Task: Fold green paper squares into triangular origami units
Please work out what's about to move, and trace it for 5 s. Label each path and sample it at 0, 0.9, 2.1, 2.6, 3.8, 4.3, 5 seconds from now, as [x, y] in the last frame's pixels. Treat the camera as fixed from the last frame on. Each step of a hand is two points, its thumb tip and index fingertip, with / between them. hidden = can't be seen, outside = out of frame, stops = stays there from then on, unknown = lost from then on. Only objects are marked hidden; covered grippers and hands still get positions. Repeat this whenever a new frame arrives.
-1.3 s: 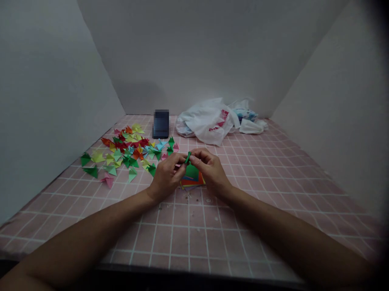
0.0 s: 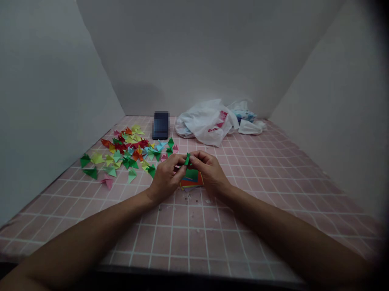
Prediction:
folded green origami paper: [188, 159] [187, 158] [187, 163] [185, 161] [179, 170] [179, 169] [192, 161]
left hand: [184, 166]/[187, 166] [185, 165]/[186, 166] [187, 165]/[183, 167] [186, 162]/[182, 163] [185, 162]/[183, 160] [184, 162]/[181, 158] [187, 163]/[190, 155]
right hand: [188, 156]/[189, 161] [186, 159]/[189, 161] [192, 160]/[193, 164] [191, 161]/[190, 168] [183, 169]/[179, 174] [184, 172]/[179, 176] [194, 164]/[195, 157]

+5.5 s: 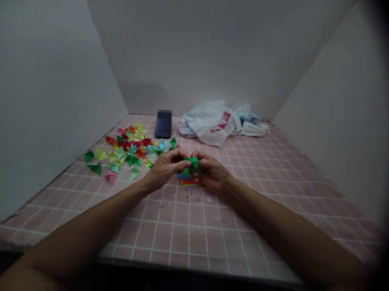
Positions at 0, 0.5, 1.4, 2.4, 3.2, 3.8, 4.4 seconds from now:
folded green origami paper: [193, 164] [195, 165] [199, 170] [201, 170] [204, 179] [202, 179] [198, 177]
left hand: [193, 163]/[189, 162] [192, 167]/[190, 167] [194, 175]/[191, 180] [201, 172]/[204, 170] [203, 176]/[201, 173] [202, 175]/[199, 173] [199, 173]/[197, 173]
right hand: [195, 167]/[195, 159] [197, 163]/[198, 163] [205, 172]/[201, 176] [202, 180]/[198, 181] [207, 176]/[210, 182] [206, 170]/[206, 179] [201, 176]/[203, 178]

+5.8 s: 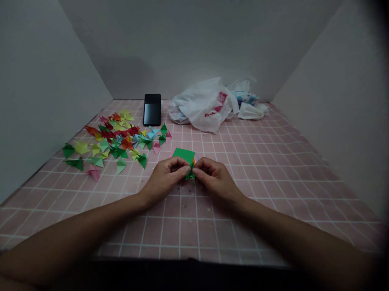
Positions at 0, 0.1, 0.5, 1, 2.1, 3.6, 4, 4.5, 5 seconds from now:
folded green origami paper: [190, 172] [190, 172] [191, 174] [190, 178] [190, 165] [189, 166] [192, 161] [189, 161] [188, 163]
left hand: [193, 168]/[189, 171] [192, 168]/[189, 171] [192, 170]/[189, 173] [192, 174]/[188, 176] [191, 165]/[185, 159] [179, 164]/[182, 161] [194, 167]/[192, 159] [192, 163]/[192, 163] [187, 161]/[188, 161]
right hand: [191, 169]/[197, 175] [191, 171]/[197, 174] [190, 170]/[196, 173] [190, 171]/[195, 174] [198, 162]/[202, 168] [195, 166]/[202, 172] [200, 161]/[204, 166] [196, 164]/[201, 170] [195, 165]/[201, 171]

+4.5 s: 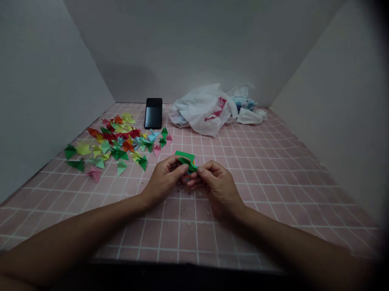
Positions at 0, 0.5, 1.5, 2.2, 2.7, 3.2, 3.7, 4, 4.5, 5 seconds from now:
folded green origami paper: [188, 164] [188, 165] [190, 174] [189, 179] stops
left hand: [191, 166]/[192, 166] [187, 163]/[188, 163] [188, 173]/[188, 160] [188, 177]/[189, 164] [190, 176]/[189, 167] [190, 172]/[187, 173] stops
right hand: [196, 167]/[201, 173] [195, 167]/[201, 174] [193, 168]/[195, 172] [189, 175]/[192, 178] [188, 180]/[192, 178] [192, 169]/[193, 177] [193, 168]/[194, 177] [190, 174]/[192, 177] [190, 173]/[192, 176] [188, 175]/[192, 176]

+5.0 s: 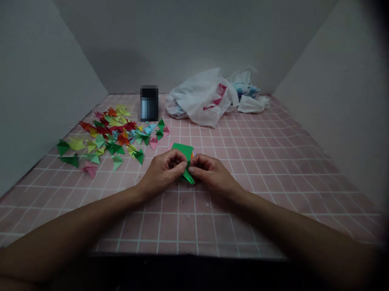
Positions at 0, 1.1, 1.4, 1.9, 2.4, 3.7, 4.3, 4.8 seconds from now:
folded green origami paper: [188, 174] [186, 176] [187, 177] [185, 174] [185, 170] [183, 167] [185, 167] [186, 162]
left hand: [188, 163]/[185, 166] [187, 164]/[186, 168] [190, 166]/[189, 168] [186, 161]/[185, 166] [184, 158]/[182, 162] [189, 157]/[180, 160] [187, 158]/[180, 158] [183, 159]/[180, 155]
right hand: [186, 168]/[190, 168] [188, 171]/[194, 175] [188, 172]/[195, 175] [187, 169]/[193, 173] [189, 164]/[193, 169] [186, 174]/[186, 164] [187, 171]/[190, 168] [185, 170]/[191, 168]

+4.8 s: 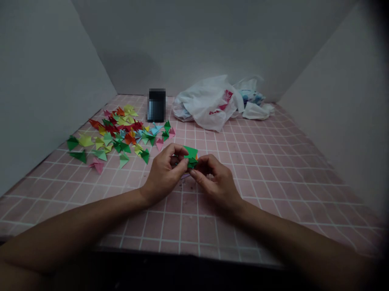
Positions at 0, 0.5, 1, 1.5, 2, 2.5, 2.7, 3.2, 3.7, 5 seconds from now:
folded green origami paper: [191, 163] [194, 166] [194, 170] [195, 168] [198, 168] [194, 163] [195, 165] [197, 164] [196, 162] [195, 165]
left hand: [189, 160]/[186, 156] [194, 167]/[195, 161] [195, 167]/[191, 166] [197, 165]/[192, 161] [199, 171]/[196, 166] [195, 166]/[191, 163] [195, 168]/[193, 166] [196, 164]/[191, 164] [198, 164]/[192, 169] [200, 168]/[191, 174]
right hand: [190, 171]/[196, 170] [198, 167]/[200, 172] [194, 169]/[198, 171] [193, 166]/[198, 171] [196, 165]/[201, 169] [193, 167]/[197, 164] [194, 167]/[200, 166] [194, 165]/[202, 170] [197, 162]/[200, 169] [198, 161]/[201, 167]

